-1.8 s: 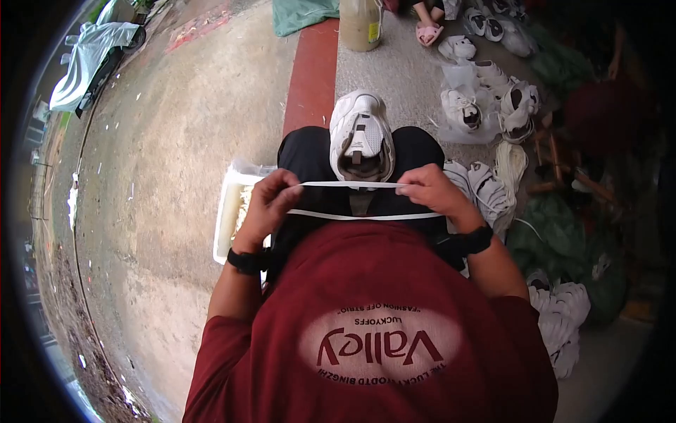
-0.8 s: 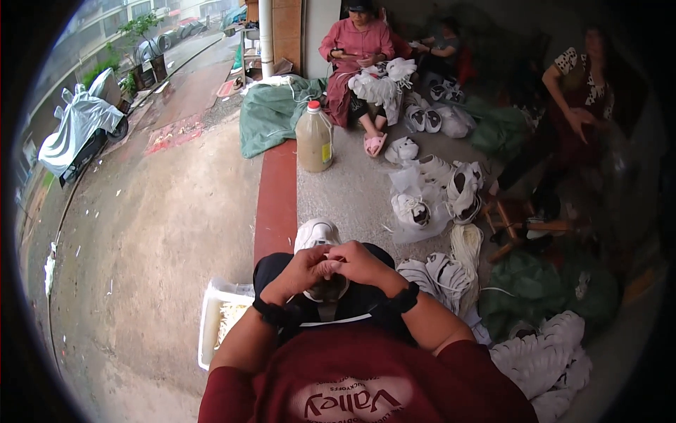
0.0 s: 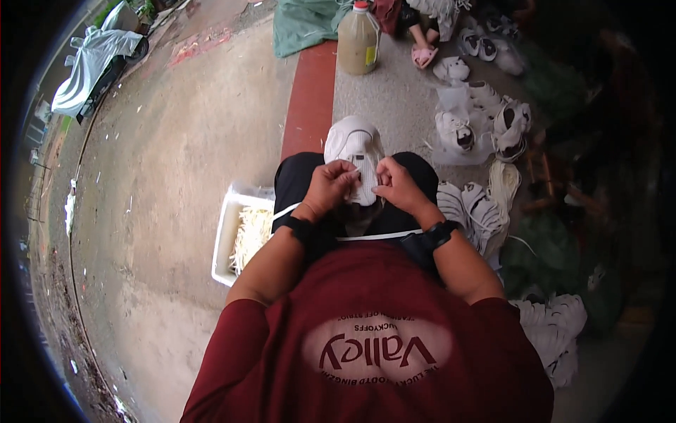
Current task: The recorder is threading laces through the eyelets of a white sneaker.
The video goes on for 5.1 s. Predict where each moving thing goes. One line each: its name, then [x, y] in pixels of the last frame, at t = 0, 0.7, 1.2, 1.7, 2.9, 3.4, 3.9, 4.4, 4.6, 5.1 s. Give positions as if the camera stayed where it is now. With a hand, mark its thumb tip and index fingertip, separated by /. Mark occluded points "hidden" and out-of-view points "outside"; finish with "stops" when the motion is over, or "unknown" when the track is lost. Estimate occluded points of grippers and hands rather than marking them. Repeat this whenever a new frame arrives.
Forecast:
flat white shoelace: [361, 177] [375, 186] [356, 162] [351, 158] [354, 153] [354, 159] [363, 152] [356, 155] [353, 156] [359, 153]
left hand: [357, 174]/[358, 175] [368, 198]/[373, 192] [346, 170]/[346, 168] [342, 162]/[341, 160] [349, 156]/[347, 156] [353, 162]/[348, 161] [352, 156]/[350, 153] [227, 191]/[226, 189] [197, 221]/[197, 220] [187, 268]/[187, 271]
right hand: [373, 190]/[383, 175] [381, 189]/[383, 172] [365, 167]/[372, 159] [359, 161]/[364, 155] [358, 159]/[364, 154] [368, 158]/[370, 159] [377, 151]/[377, 151] [571, 197]/[572, 198] [580, 228]/[580, 232] [420, 180]/[421, 185]

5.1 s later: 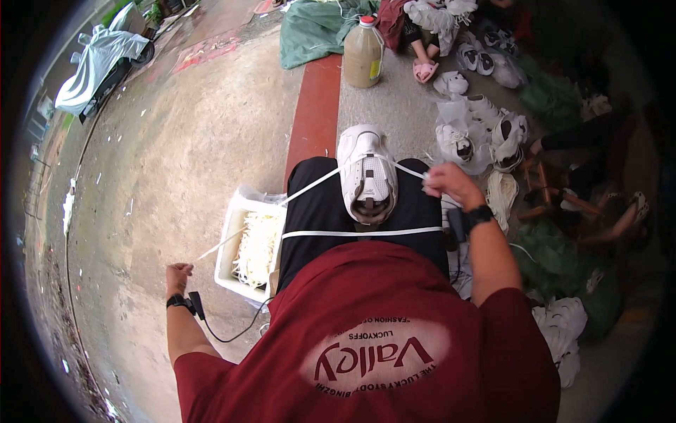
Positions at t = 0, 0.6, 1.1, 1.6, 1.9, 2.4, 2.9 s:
flat white shoelace: [370, 155] [367, 159] [364, 160] [354, 164] [357, 162] [346, 167] [342, 169]
left hand: [191, 266]/[190, 268] [272, 245]/[268, 250] [260, 267]/[258, 273] [270, 224]/[267, 229] [294, 194]/[292, 193] [374, 175]/[373, 171] [373, 172]/[371, 170]
right hand: [427, 181]/[428, 186] [384, 152]/[384, 156] [385, 152]/[386, 154] [378, 158]/[376, 156] [377, 153]/[382, 155] [381, 166]/[383, 164] [382, 165]/[383, 166]

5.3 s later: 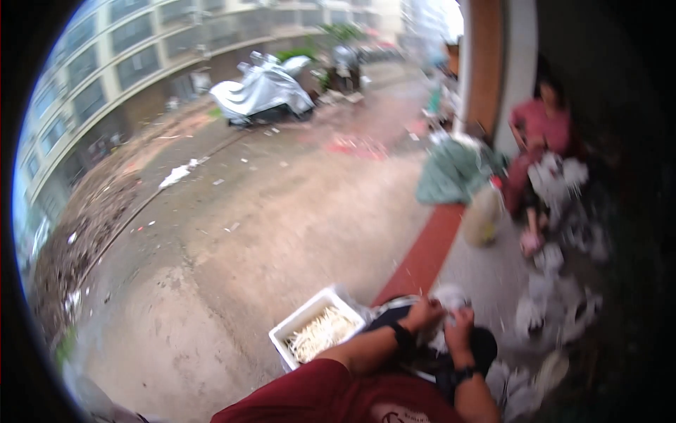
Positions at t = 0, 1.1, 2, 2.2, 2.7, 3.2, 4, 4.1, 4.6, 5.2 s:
white sneaker: [448, 312] [441, 304] [440, 308] [443, 316] [443, 321] [444, 327] stops
flat white shoelace: [441, 311] [397, 291] [461, 297] [465, 303] [455, 313] [441, 313] [454, 312] [452, 313] [445, 315] [445, 320]
left hand: [433, 307]/[427, 307] [444, 311]/[441, 312] [430, 302]/[430, 301] [441, 315]/[438, 309] [434, 338]/[432, 334] [435, 329]/[436, 330] [428, 347]/[440, 347] [440, 344]/[448, 343] [447, 313]/[451, 307] [448, 320]/[452, 317]
right hand: [442, 319]/[445, 309] [449, 306]/[449, 306] [504, 296]/[501, 298] [514, 301]/[511, 301] [484, 325]/[484, 319] [445, 321]/[440, 324] [472, 320]/[468, 321] [466, 317]/[462, 318] [452, 316]/[449, 319] [449, 322]/[446, 329]

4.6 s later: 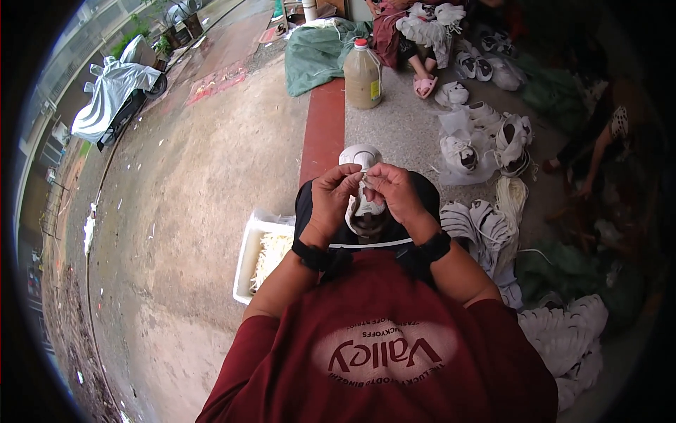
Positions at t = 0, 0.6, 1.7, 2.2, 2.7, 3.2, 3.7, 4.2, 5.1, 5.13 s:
flat white shoelace: [360, 180] [362, 184] [404, 135] [414, 134] [407, 140] [394, 141] [352, 195] [348, 232] stops
left hand: [360, 177]/[362, 170] [365, 183]/[368, 179] [351, 185]/[347, 172] [354, 175]/[355, 173] [359, 168]/[361, 173] [339, 163]/[343, 165] [374, 207]/[375, 202] [386, 209]/[379, 217] [387, 204]/[381, 212] [386, 202]/[381, 210]
right hand: [368, 177]/[367, 183] [367, 184]/[369, 193] [456, 70]/[427, 70] [439, 76]/[414, 74] [416, 92]/[394, 86] [392, 93]/[368, 92] [310, 160]/[289, 148] [381, 167]/[378, 166] [367, 178]/[379, 173] [363, 176]/[375, 171]

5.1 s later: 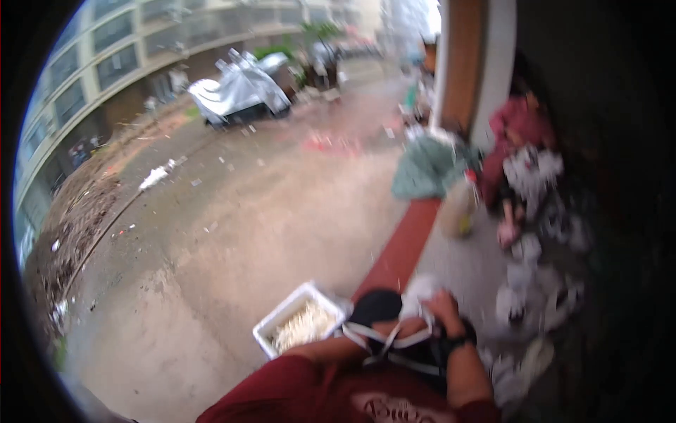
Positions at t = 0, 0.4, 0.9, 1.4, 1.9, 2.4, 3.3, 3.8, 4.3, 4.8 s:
white sneaker: [421, 305] [412, 314] [420, 314] [421, 315] [418, 304] [424, 305] [427, 305] [424, 304] [423, 304] [420, 310]
flat white shoelace: [391, 338] [409, 353] [421, 347] [421, 346] [423, 334] [391, 344] [385, 310] [422, 305] stops
left hand: [433, 331]/[424, 335] [419, 386]/[411, 381] [422, 388]/[412, 379] [424, 385]/[414, 377] [424, 381]/[412, 372] [412, 354]/[403, 355] [323, 326]/[316, 326] [415, 315]/[413, 308] [411, 304]/[408, 305] [377, 299]/[378, 301]
right hand: [424, 301]/[435, 300] [425, 295]/[432, 297] [437, 314]/[438, 317] [422, 323]/[422, 317] [429, 308]/[426, 303] [433, 300]/[428, 305] [484, 355]/[486, 357] [438, 311]/[438, 308] [437, 309]/[439, 310] [462, 321]/[462, 323]

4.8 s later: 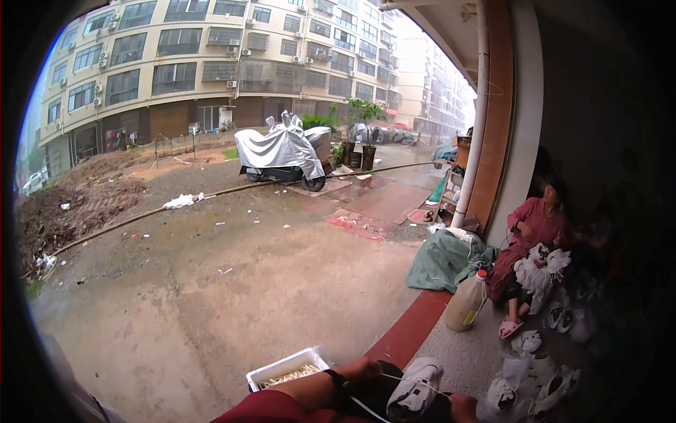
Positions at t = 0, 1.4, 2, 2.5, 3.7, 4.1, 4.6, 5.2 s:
flat white shoelace: [418, 384] [414, 383] [419, 383] [420, 382] [414, 383] [388, 370] [404, 381] [395, 374]
left hand: [378, 372]/[378, 374] [342, 374]/[340, 378] [408, 382]/[407, 383] [409, 380]/[404, 382] [414, 381]/[409, 380] [413, 390]/[412, 385] [406, 384]/[405, 383] [364, 163]/[356, 130]
right hand: [453, 400]/[453, 402] outside [432, 387]/[432, 390] [434, 385]/[433, 389] [419, 389]/[418, 388] [415, 384]/[416, 383] [414, 386]/[416, 385] [417, 392]/[417, 393]

